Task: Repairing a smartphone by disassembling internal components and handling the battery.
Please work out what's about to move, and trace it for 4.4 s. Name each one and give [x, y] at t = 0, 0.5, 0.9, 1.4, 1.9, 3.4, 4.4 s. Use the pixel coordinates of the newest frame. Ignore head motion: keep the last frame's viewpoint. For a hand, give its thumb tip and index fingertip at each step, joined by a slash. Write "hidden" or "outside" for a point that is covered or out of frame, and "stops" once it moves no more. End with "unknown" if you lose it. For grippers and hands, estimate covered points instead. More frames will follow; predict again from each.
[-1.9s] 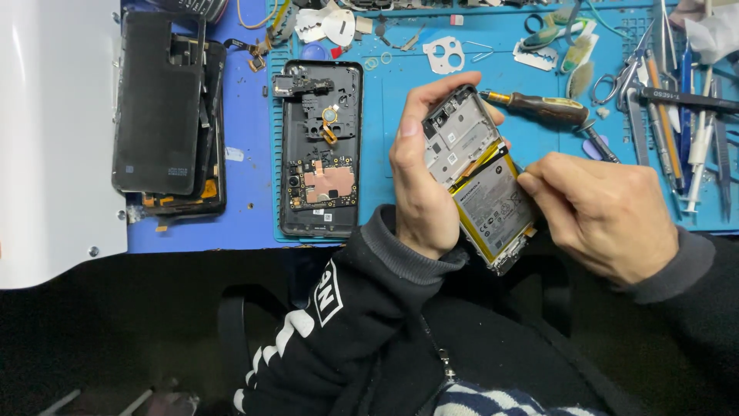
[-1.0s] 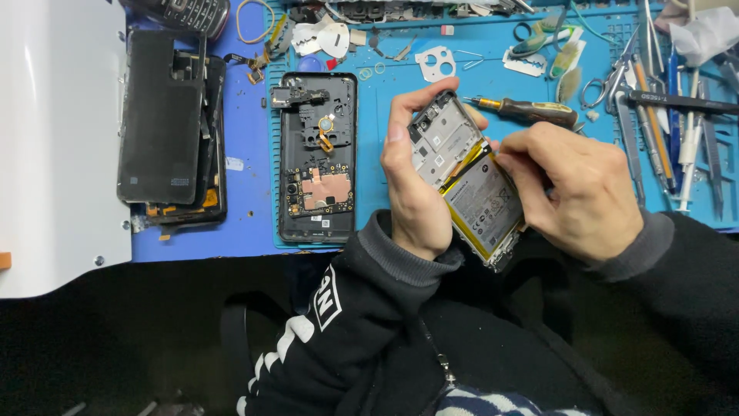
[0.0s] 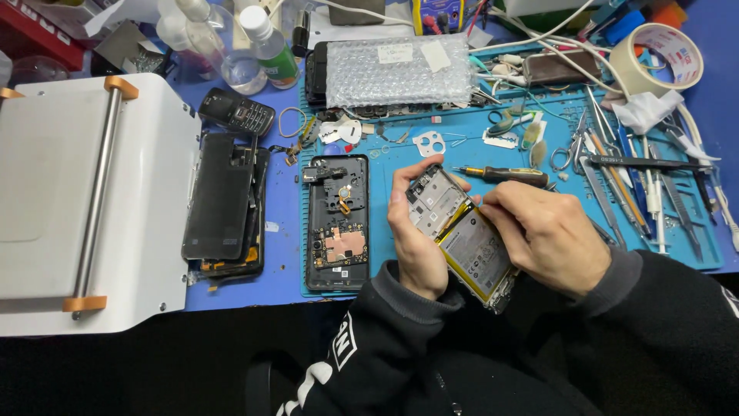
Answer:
right hand: [485, 214]/[488, 206] [482, 207]/[485, 202] [492, 232]/[503, 232] [495, 236]/[505, 230] [478, 215]/[477, 208] [491, 224]/[502, 226] [520, 261]/[534, 262]

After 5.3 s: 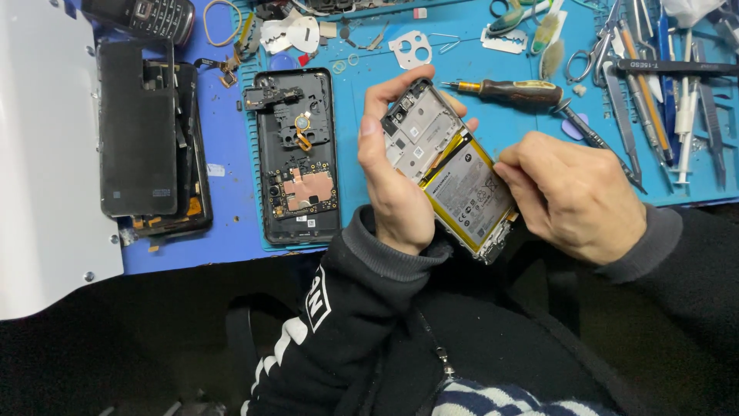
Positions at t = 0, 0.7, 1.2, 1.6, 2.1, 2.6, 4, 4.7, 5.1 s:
left hand: [361, 118]/[425, 85] [362, 117]/[425, 76] [366, 111]/[427, 77] [363, 114]/[426, 76] [361, 119]/[420, 88] [356, 119]/[419, 85] [360, 120]/[421, 86] [362, 108]/[421, 70] [357, 106]/[420, 69]
right hand: [498, 175]/[507, 169] [504, 175]/[511, 171] [506, 179]/[507, 174] [500, 170]/[506, 167] [493, 173]/[502, 172] [499, 167]/[502, 154] [521, 193]/[528, 182] [507, 178]/[510, 170] [505, 176]/[510, 169]

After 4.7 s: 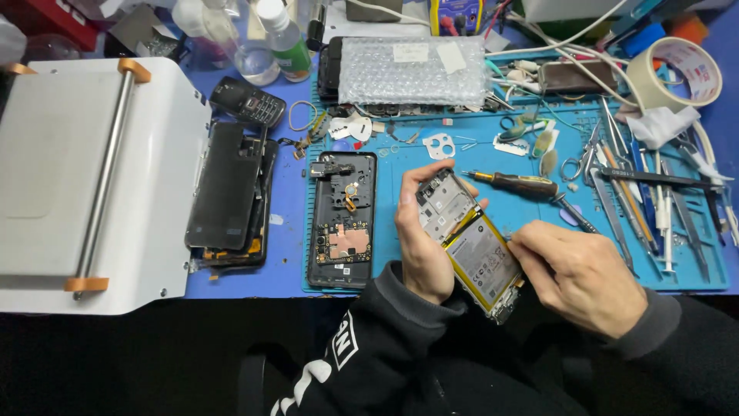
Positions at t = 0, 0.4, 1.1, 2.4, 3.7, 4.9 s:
right hand: [515, 256]/[518, 249] [514, 254]/[518, 249] [512, 248]/[518, 248] [498, 237]/[511, 242] [484, 212]/[487, 212] [522, 266]/[528, 264]

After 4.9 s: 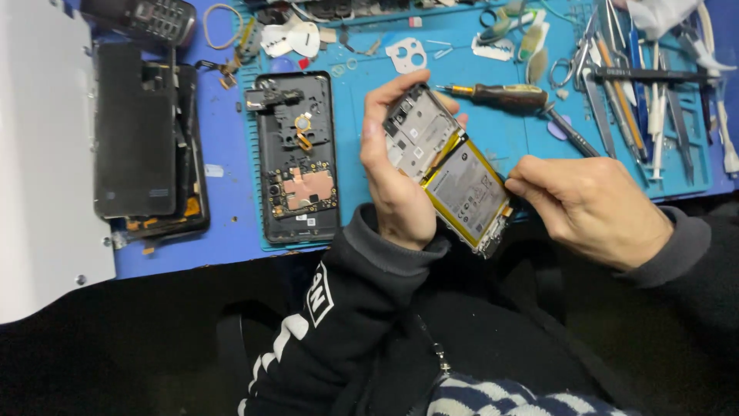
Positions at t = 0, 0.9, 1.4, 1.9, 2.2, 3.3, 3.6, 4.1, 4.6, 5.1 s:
phone frame with yellow-edged battery: [448, 170] [470, 163] [467, 145] [464, 137] [471, 151] [475, 153] [481, 145] [483, 140] [480, 141] [480, 146]
thin dark plastic pry sheet: hidden [522, 171] [560, 132] stops
metal spudger: hidden hidden hidden hidden hidden [680, 144] [632, 123] [623, 147] [621, 154] [620, 138]
left hand: [366, 121]/[424, 87] [403, 116]/[439, 83] [388, 99]/[427, 66] [389, 99]/[419, 68] [399, 105]/[428, 66] [383, 122]/[433, 81] [385, 116]/[434, 83] [389, 110]/[435, 81] [388, 114]/[436, 85] [393, 122]/[436, 91]
right hand: [513, 191]/[519, 188] [546, 175]/[554, 162] [581, 134]/[596, 101] outside [636, 96]/[661, 78] [711, 124]/[623, 154] [597, 127]/[626, 114] [571, 137]/[615, 121] [564, 148]/[609, 125] [557, 145]/[600, 117]

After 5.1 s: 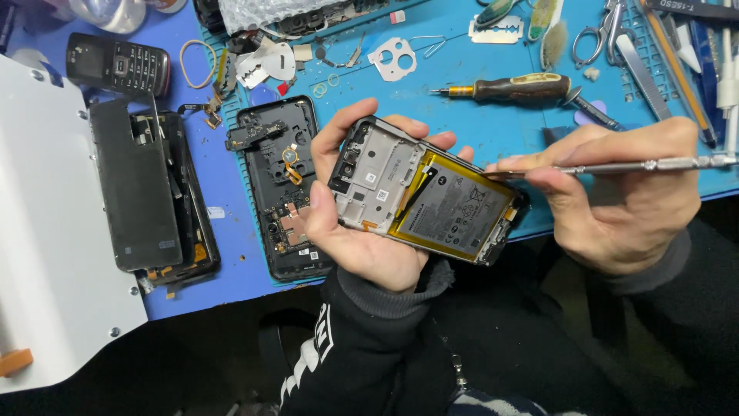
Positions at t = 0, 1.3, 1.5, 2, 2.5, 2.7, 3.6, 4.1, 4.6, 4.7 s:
phone frame with yellow-edged battery: [426, 191] [479, 186] [483, 180] [479, 174] [474, 175] [475, 175] [485, 181] [480, 182] stops
metal spudger: [618, 168] [591, 68] [586, 65] [603, 61] [646, 95] [656, 116] [651, 91] [692, 93] [634, 71] [660, 84]
left hand: [309, 184]/[370, 126] [474, 220]/[389, 144] [489, 220]/[493, 138] [488, 187]/[496, 134] [478, 170]/[485, 142] [478, 165]/[484, 141] [496, 176]/[500, 158] [489, 176]/[493, 163] [497, 173]/[500, 161] [495, 170]/[497, 163]
right hand: [535, 173]/[587, 139] [566, 93]/[573, 75] [551, 97]/[557, 81] [548, 109]/[547, 102] [585, 124]/[602, 99] [597, 130]/[632, 107] [581, 134]/[577, 121] [616, 127]/[606, 123] [567, 118]/[564, 109] [582, 125]/[581, 117]

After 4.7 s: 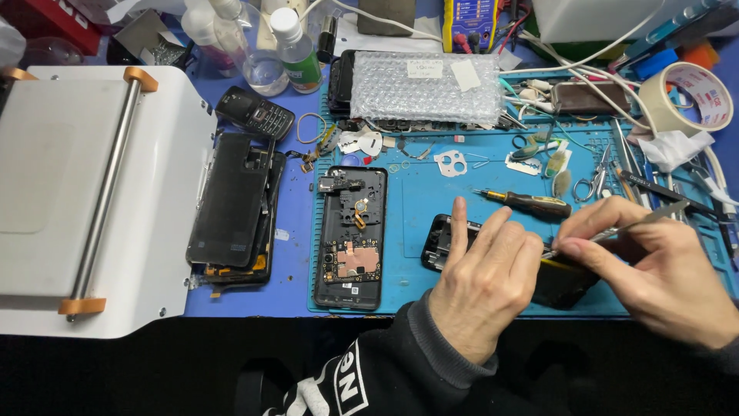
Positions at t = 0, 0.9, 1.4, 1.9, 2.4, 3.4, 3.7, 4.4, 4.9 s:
metal spudger: [618, 229] [650, 223] [641, 226] [617, 223] [610, 218] [632, 236] [608, 227] [619, 242] [633, 254]
left hand: [523, 257]/[526, 250] [517, 252]/[522, 248] [517, 257]/[523, 248] [518, 255]/[524, 247] [522, 260]/[529, 246] [509, 256]/[519, 246] [508, 258]/[517, 249] [511, 262]/[512, 264] [509, 269]/[513, 265]
right hand: [573, 246]/[571, 242] [604, 237]/[612, 236] [594, 241]/[597, 243] [578, 238]/[580, 238] [566, 236]/[567, 232] [587, 245]/[601, 248] [561, 239]/[574, 238] [584, 244]/[599, 239] [592, 258]/[607, 257]

